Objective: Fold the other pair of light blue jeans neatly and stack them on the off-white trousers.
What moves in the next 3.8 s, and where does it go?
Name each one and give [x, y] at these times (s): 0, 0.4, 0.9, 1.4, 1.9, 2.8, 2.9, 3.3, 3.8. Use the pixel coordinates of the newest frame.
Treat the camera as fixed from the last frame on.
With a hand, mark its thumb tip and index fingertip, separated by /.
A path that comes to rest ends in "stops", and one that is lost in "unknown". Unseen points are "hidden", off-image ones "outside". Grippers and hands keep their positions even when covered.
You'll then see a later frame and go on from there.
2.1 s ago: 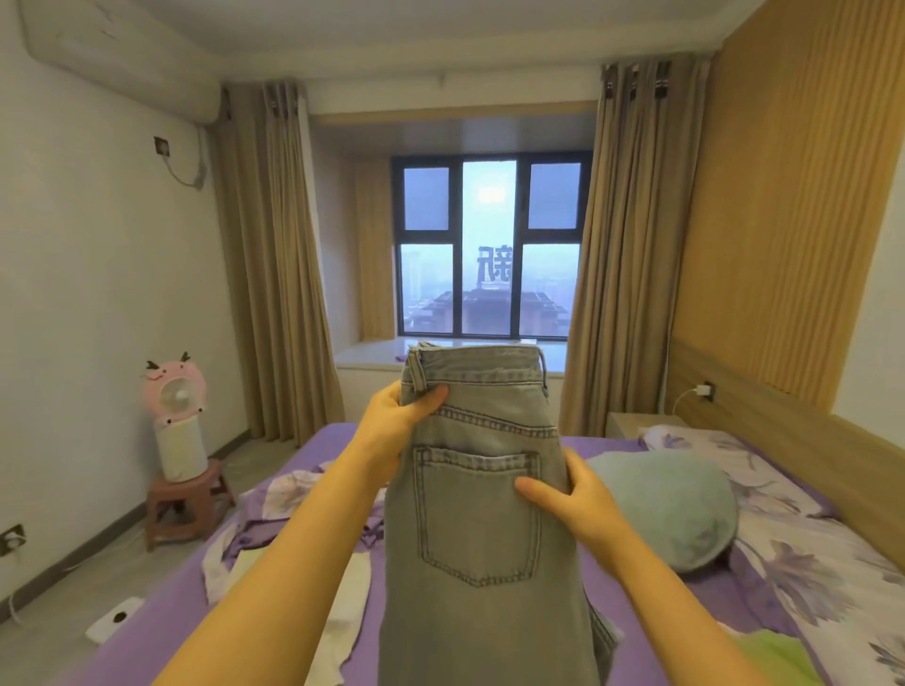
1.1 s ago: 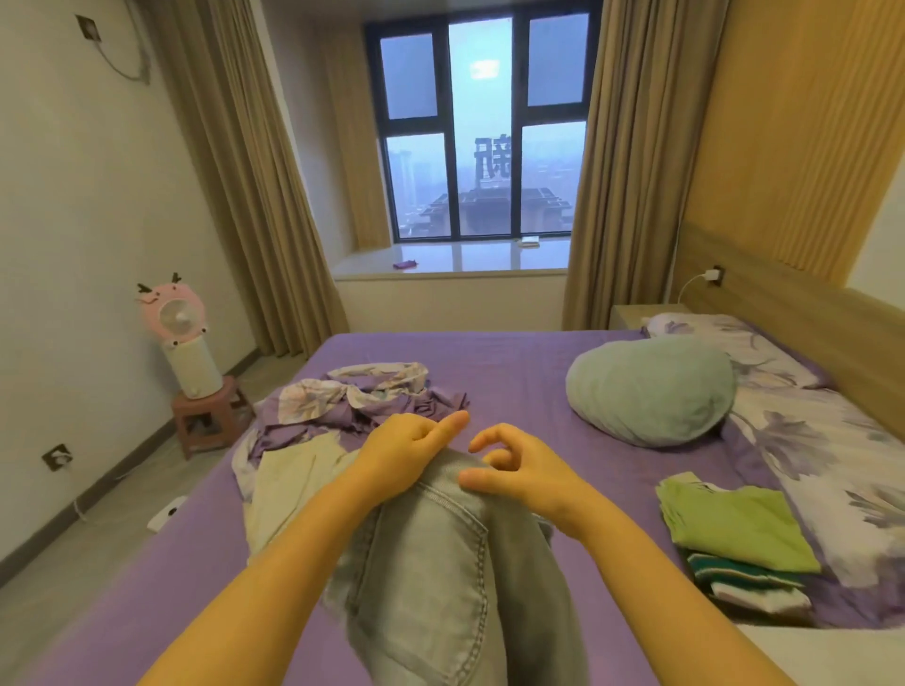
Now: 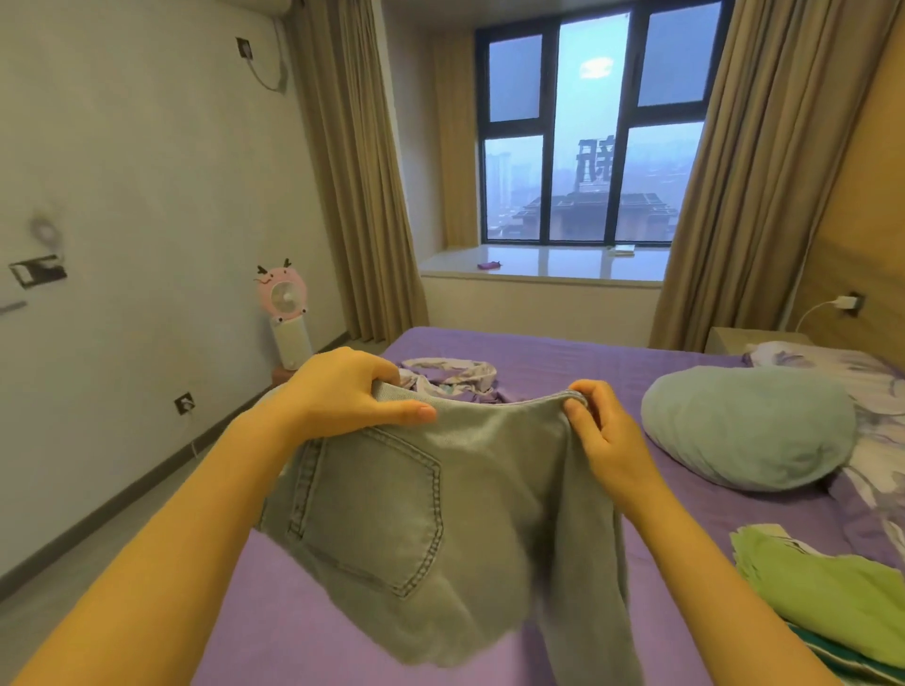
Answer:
light blue jeans: [467, 523] [485, 570] [401, 679] [392, 667] [380, 640] [435, 673] [435, 664] [423, 647] [420, 652]
left hand: [432, 408]/[393, 404] [418, 435]/[392, 440] [371, 598]/[328, 597] [366, 593]/[339, 599] [363, 584]/[361, 564] [454, 649]/[453, 618] [472, 646]/[472, 632] [524, 648]/[542, 623] [518, 656]/[525, 647]
right hand: [568, 399]/[562, 398] [550, 431]/[536, 436] [436, 603]/[440, 596] [430, 602]/[430, 591] [403, 562]/[406, 554] [471, 622]/[487, 615] [488, 627]/[507, 631] [554, 656]/[564, 675] outside

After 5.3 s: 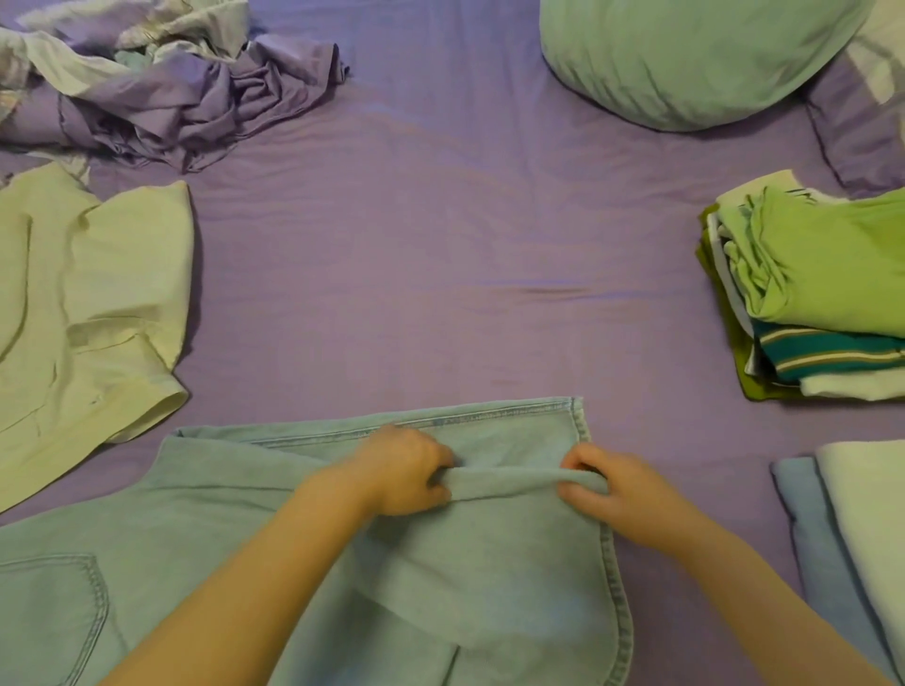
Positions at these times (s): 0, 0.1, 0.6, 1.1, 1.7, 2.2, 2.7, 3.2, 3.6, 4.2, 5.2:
light blue jeans: [269, 566] [275, 567] [255, 567] [265, 571] [234, 592] [245, 590] [248, 586] [253, 592] [259, 582] [270, 576] [264, 582]
left hand: [455, 482]/[460, 462] [437, 469]/[432, 459] [426, 437]/[435, 391] [522, 560]/[511, 530] [444, 527]/[443, 481] [477, 603]/[443, 521] [479, 591]/[428, 518] outside/[619, 615] outside/[510, 670] outside/[437, 674] [469, 634]/[485, 523]
right hand: [556, 482]/[565, 488] [564, 449]/[578, 452] [551, 416]/[559, 377] [567, 529]/[603, 489] [578, 571]/[578, 533] [601, 604]/[627, 558] outside/[617, 645] [664, 566]/[638, 563] [615, 620]/[654, 570] [552, 602]/[550, 555] [574, 452]/[597, 446]

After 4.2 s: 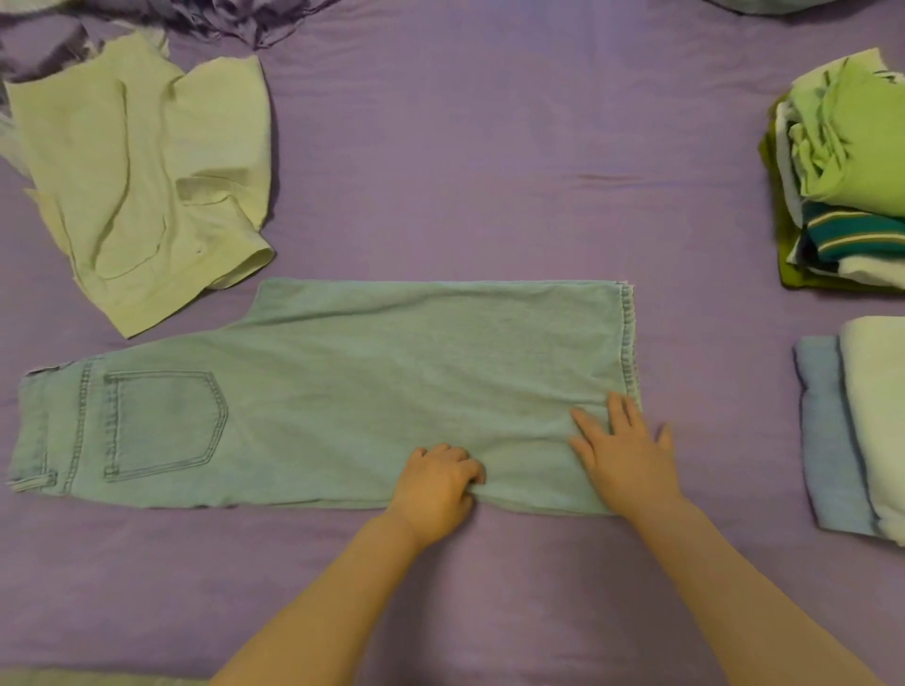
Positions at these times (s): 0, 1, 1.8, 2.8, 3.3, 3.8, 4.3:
light blue jeans: [346, 400] [343, 403] [336, 400] [348, 394] [358, 400] [372, 395] [372, 395]
left hand: [466, 486]/[481, 476] [508, 452]/[528, 370] [534, 343]/[518, 295] [563, 385]/[548, 330] [519, 464]/[488, 409] [358, 456]/[340, 412] [212, 468]/[219, 438]
right hand: [580, 430]/[581, 401] [613, 316]/[634, 312] [587, 290]/[609, 289] [596, 382]/[625, 328] [568, 453]/[565, 403] [388, 451]/[399, 399] [306, 528]/[286, 447]

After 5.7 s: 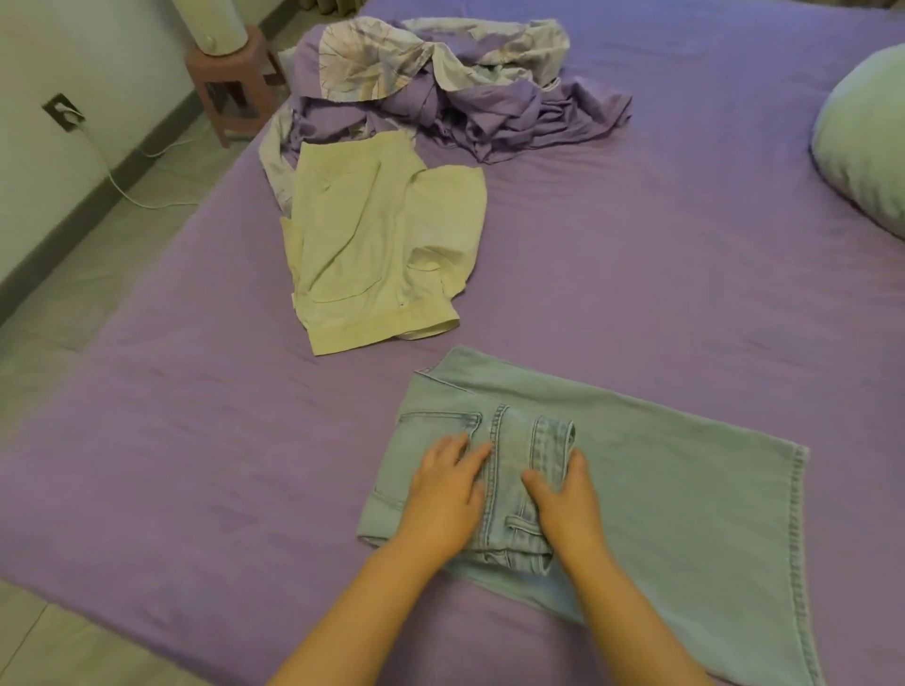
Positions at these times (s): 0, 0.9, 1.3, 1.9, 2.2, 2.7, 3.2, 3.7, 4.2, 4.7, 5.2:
light blue jeans: [587, 502] [603, 515] [598, 505] [615, 504] [706, 547] [727, 549] [728, 549] [849, 580] outside outside outside
left hand: [480, 473]/[486, 429] [466, 472]/[451, 429] [454, 446]/[418, 395] [542, 380]/[583, 386] [726, 441]/[742, 438] [703, 535]/[693, 478] [690, 532]/[626, 462] [749, 497]/[722, 473] outside outside outside
right hand: [524, 470]/[548, 447] [526, 487]/[542, 455] [508, 475]/[534, 456] [532, 434]/[595, 380] [757, 492]/[790, 432] [820, 546]/[856, 502] [780, 559]/[831, 528] outside outside outside outside

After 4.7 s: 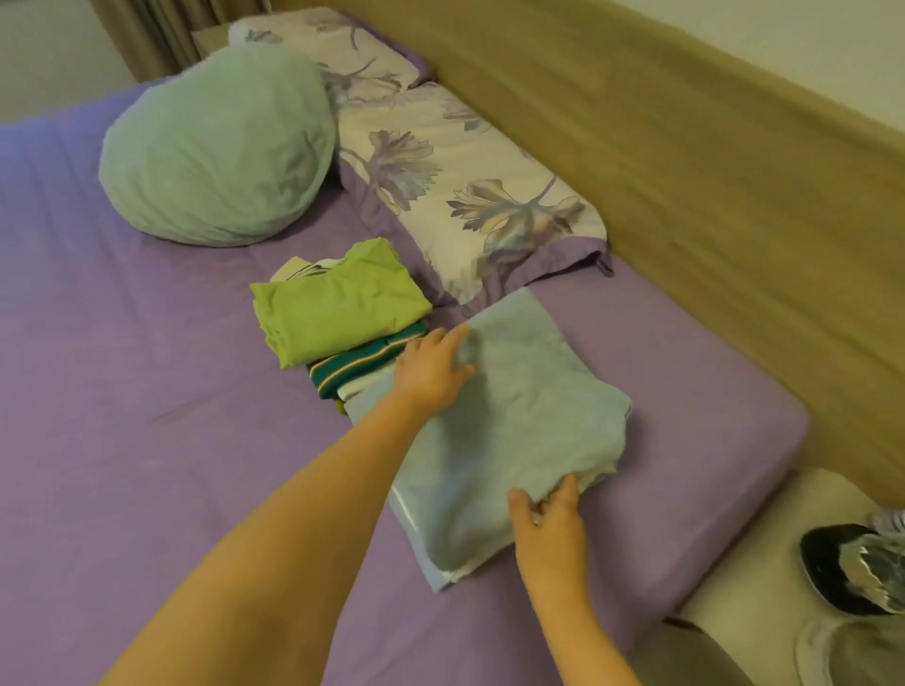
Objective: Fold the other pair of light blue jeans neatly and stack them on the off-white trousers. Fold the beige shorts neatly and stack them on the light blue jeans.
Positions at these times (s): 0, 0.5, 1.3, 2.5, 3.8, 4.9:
light blue jeans: [502, 424] [475, 365] hidden hidden hidden hidden
left hand: [469, 365]/[463, 326] [491, 462]/[470, 432] [281, 597]/[270, 598] outside outside unknown
right hand: [515, 490]/[552, 465] [502, 437]/[508, 398] [346, 574]/[381, 572] outside unknown

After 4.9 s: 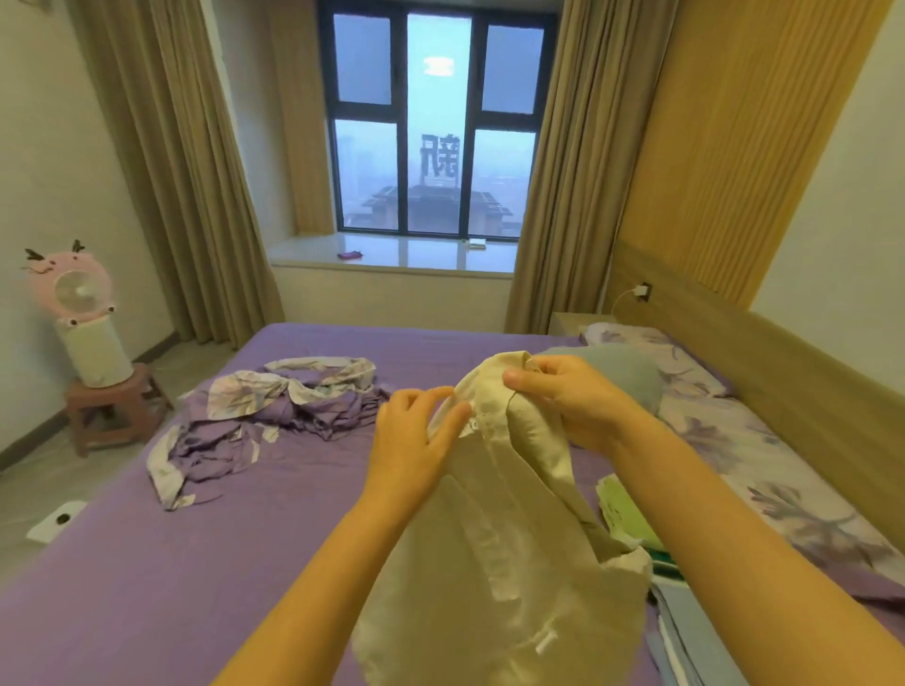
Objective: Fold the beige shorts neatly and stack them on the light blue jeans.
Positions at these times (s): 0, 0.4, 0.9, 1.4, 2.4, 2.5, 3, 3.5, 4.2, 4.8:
beige shorts: [509, 545] [509, 539] [486, 520] [378, 527] [417, 518] [416, 522] [484, 562] [490, 569] [458, 558] [477, 544]
left hand: [468, 404]/[466, 401] [484, 430]/[496, 429] [435, 336]/[464, 354] [316, 365]/[327, 356] [404, 371]/[387, 396] [377, 377]/[346, 404] [455, 493]/[456, 464] [483, 412]/[484, 419] [386, 496]/[418, 444] [448, 454]/[443, 458]
right hand: [502, 378]/[496, 388] [536, 388]/[515, 385] [525, 403]/[532, 380] [407, 410]/[401, 408] [493, 450]/[487, 451] [504, 432]/[491, 433] [501, 390]/[490, 412] [565, 418]/[577, 424] [524, 397]/[509, 415] [491, 398]/[482, 406]

